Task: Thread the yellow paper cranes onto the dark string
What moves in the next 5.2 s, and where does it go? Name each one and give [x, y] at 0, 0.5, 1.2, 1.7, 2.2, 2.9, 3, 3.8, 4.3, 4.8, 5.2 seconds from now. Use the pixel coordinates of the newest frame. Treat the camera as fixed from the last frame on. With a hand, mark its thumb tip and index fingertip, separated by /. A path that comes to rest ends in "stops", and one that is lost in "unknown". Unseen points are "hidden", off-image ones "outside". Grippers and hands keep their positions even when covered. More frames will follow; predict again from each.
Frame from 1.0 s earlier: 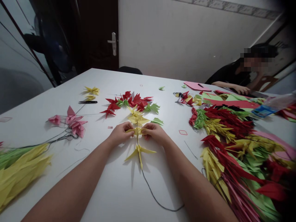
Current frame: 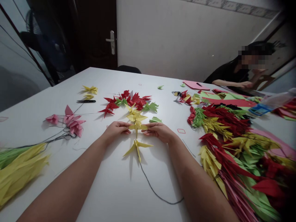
yellow paper crane garland on dark string: [137, 127] [137, 130] [138, 129] [137, 129] [137, 129] [151, 131] [151, 130] [147, 139] [144, 142] [137, 141] [134, 141]
left hand: [130, 128]/[133, 126] [129, 127]/[127, 128] [134, 142]/[133, 141] [133, 138]/[133, 134] [135, 140]/[135, 135] [132, 122]/[123, 114] [135, 117]/[127, 111] [126, 120]/[128, 118] [122, 124]/[121, 121] [118, 129]/[115, 127] [117, 128]/[115, 126]
right hand: [148, 129]/[143, 127] [157, 121]/[155, 121] [146, 142]/[144, 140] [164, 132]/[163, 141] [140, 158]/[139, 159] [192, 155]/[189, 158] [193, 155]/[188, 156] [195, 154]/[189, 155] [192, 152]/[188, 155] [154, 149]/[155, 137] [160, 151]/[153, 141]

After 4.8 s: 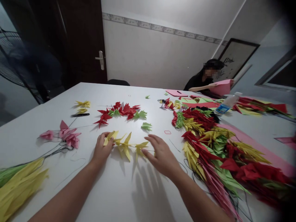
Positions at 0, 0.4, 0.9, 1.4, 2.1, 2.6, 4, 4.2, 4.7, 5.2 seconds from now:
yellow paper crane garland on dark string: [131, 146] [129, 145] [127, 147] [132, 145] [131, 147] [132, 145] [137, 145] stops
left hand: [114, 137]/[111, 135] [113, 136]/[110, 135] [113, 136]/[111, 136] [111, 137]/[111, 132] [110, 137]/[109, 138] [118, 148]/[113, 137] [137, 155]/[136, 149] [155, 172]/[154, 160] [153, 165]/[151, 151] [153, 164]/[151, 151]
right hand: [145, 149]/[145, 139] [151, 151]/[145, 144] [130, 147]/[128, 149] [140, 144]/[137, 146] [138, 145]/[135, 148] [139, 143]/[136, 145] [168, 151]/[167, 148] [164, 149]/[162, 150] [166, 150]/[163, 152] [172, 148]/[169, 150]

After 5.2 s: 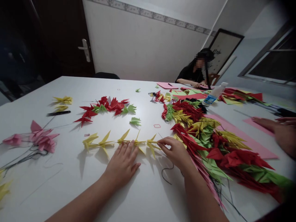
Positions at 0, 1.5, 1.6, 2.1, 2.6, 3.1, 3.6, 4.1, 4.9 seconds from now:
yellow paper crane garland on dark string: [122, 141] [121, 141] [122, 142] [122, 142] [122, 141] [120, 140] [120, 141] [116, 141] [111, 141]
right hand: [159, 143]/[157, 145] [159, 139]/[157, 139] [158, 139]/[156, 138] [154, 142]/[152, 137] [153, 141]/[150, 141] [153, 139]/[150, 138] [153, 140]/[153, 134] [153, 142]/[152, 139] [148, 139]/[147, 143]

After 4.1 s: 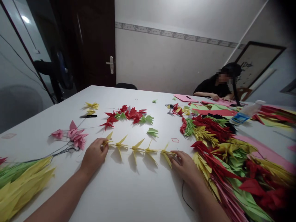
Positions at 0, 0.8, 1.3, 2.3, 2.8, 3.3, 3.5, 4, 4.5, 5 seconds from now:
yellow paper crane garland on dark string: [136, 149] [132, 148] [134, 143] stops
right hand: [172, 157]/[170, 153] [167, 153]/[165, 156] [167, 145]/[166, 145] [171, 148]/[168, 144] [170, 149]/[167, 146] stops

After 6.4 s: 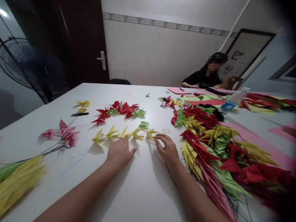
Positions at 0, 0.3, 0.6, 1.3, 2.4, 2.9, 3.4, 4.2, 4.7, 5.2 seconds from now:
yellow paper crane garland on dark string: [124, 136] [126, 135] [126, 135] [124, 136] [126, 137] [127, 137] [126, 139] [116, 155] [114, 152] [117, 150]
left hand: [137, 146]/[129, 135] [148, 141]/[138, 129] [162, 143]/[152, 130] [104, 144]/[93, 134] [150, 146]/[141, 131] [129, 148]/[125, 134] [104, 135]/[106, 133] [114, 133]/[116, 127] [114, 129]/[116, 125] [118, 130]/[117, 129]
right hand: [156, 139]/[153, 138] [160, 137]/[157, 134] [167, 134]/[165, 132] [162, 136]/[160, 134] [162, 136]/[160, 134] [158, 138]/[158, 130] [150, 149]/[145, 148] [124, 131]/[122, 128] [121, 132]/[116, 128] [123, 131]/[119, 130]

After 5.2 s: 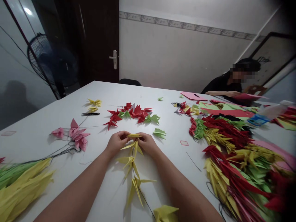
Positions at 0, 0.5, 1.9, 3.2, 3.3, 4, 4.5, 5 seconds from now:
yellow paper crane garland on dark string: [132, 164] [131, 167] [145, 154] [149, 158] [149, 158] [151, 156] [152, 156] [145, 154]
left hand: [133, 137]/[131, 136] [130, 137]/[128, 138] [116, 142]/[116, 136] [134, 153]/[136, 144] [141, 159]/[144, 147] [143, 155]/[147, 153] [154, 163]/[153, 153] [147, 159]/[149, 155]
right hand: [137, 139]/[133, 138] outside/[144, 189] [129, 155]/[128, 151] [179, 143]/[173, 139] [192, 151]/[185, 144] [186, 161]/[184, 149] [165, 166]/[162, 148] [154, 163]/[152, 156]

